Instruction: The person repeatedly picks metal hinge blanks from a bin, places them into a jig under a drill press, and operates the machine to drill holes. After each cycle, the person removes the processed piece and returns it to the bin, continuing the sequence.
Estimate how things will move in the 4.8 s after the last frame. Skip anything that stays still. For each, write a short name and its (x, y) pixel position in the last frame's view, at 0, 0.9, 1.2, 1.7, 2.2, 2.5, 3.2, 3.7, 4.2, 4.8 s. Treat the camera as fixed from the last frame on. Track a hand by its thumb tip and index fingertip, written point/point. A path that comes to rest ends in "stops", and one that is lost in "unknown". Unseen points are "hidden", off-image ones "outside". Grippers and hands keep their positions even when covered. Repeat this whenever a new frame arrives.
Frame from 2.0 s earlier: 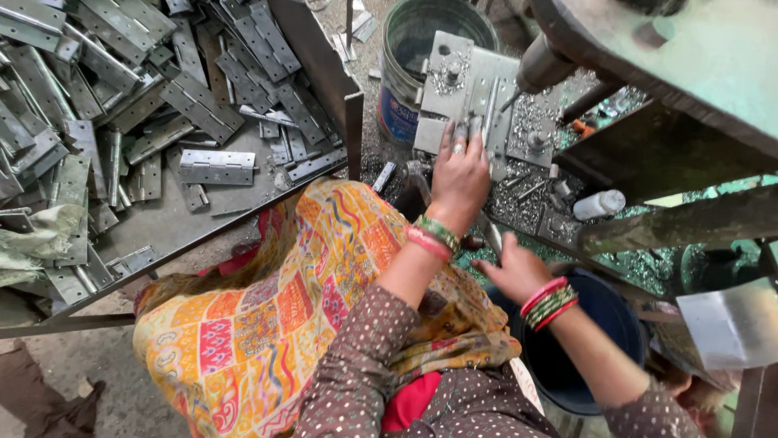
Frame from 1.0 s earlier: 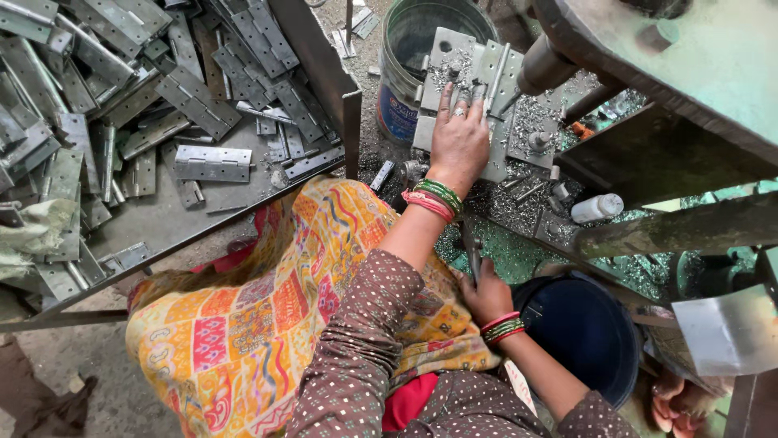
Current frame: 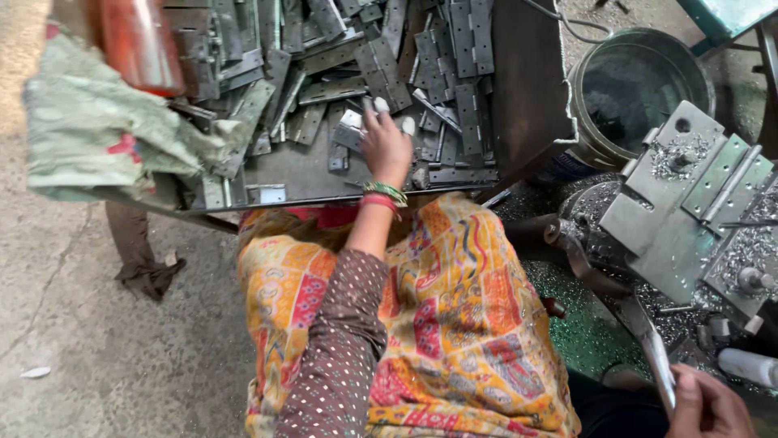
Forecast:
steel butt hinge: (383, 73) (449, 125) (663, 235) (708, 261) (713, 243) (710, 227) (729, 194) (751, 182) (740, 168) (706, 298)
metal lever handle: (654, 353) (664, 328) (683, 346) (652, 335) (588, 334) (628, 328) (624, 329) (629, 327) (595, 330) (664, 378)
left hand: (407, 125)/(379, 103) (444, 136)/(422, 125) (662, 253)/(671, 233) (674, 289)/(685, 252) (666, 270)/(677, 243) (679, 255)/(681, 232) (682, 246)/(686, 222) (699, 235)/(698, 212) (699, 214)/(694, 196) (689, 323)/(702, 309)
right hand: (687, 383)/(680, 382) (689, 360)/(686, 360) (688, 371)/(688, 369) (620, 362)/(662, 361) (561, 359)/(591, 354) (594, 350)/(632, 356) (594, 349)/(629, 353) (595, 349)/(633, 354) (573, 349)/(602, 351) (699, 368)/(733, 364)

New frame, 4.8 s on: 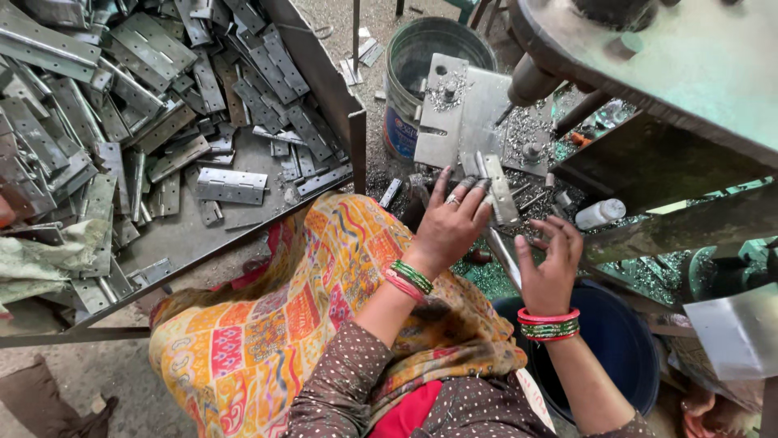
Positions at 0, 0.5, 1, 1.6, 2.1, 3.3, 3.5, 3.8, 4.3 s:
steel butt hinge: (490, 186) (450, 145) (482, 151) (478, 144) (481, 131) (490, 95) stops
metal lever handle: (504, 258) (498, 253) (495, 254) (490, 253) (478, 266) (484, 270) (493, 269) (500, 239) (536, 272)
left hand: (485, 208)/(486, 194) (470, 161)/(466, 141) (475, 187)/(470, 164) (475, 175)/(466, 154) (475, 175)/(465, 153) (485, 142)/(480, 136) (469, 167)/(467, 151) (326, 175)/(313, 164) (251, 129)/(232, 130)
right hand: (519, 238)/(534, 222) (513, 244)/(523, 232) (504, 251)/(514, 237) (474, 278)/(499, 264) (465, 288)/(486, 280) (473, 290)/(492, 279) (481, 287)/(507, 272) (519, 244)/(524, 232) (551, 268)/(555, 269)

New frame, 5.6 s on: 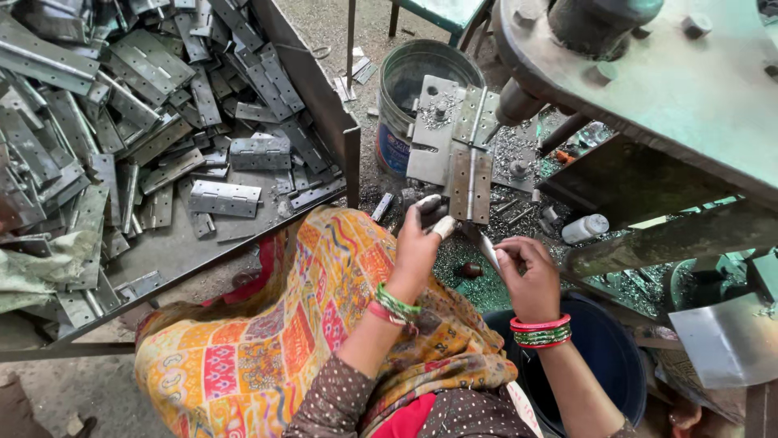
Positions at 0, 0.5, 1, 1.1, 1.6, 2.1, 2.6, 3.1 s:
brownish steel butt hinge: (470, 185) (471, 169) (471, 162) (472, 164) (470, 150) (475, 135) (478, 114) (471, 115)
metal lever handle: (489, 251) (493, 252) (470, 276) (475, 277) (468, 282) (473, 276) (485, 258) (482, 262)
left hand: (449, 217)/(435, 197) (469, 197)/(462, 175) (462, 196)/(458, 178) (463, 193)/(459, 174) (464, 182)/(458, 164) (470, 171)/(465, 157) (471, 155)/(466, 145) (466, 154)/(460, 145)
right hand: (500, 251)/(499, 247) (484, 260)/(496, 239) (463, 308)/(481, 288) (466, 304)/(489, 288) (462, 306)/(479, 292) (465, 296)/(488, 291) (471, 284)/(498, 278) (468, 288)/(494, 278)

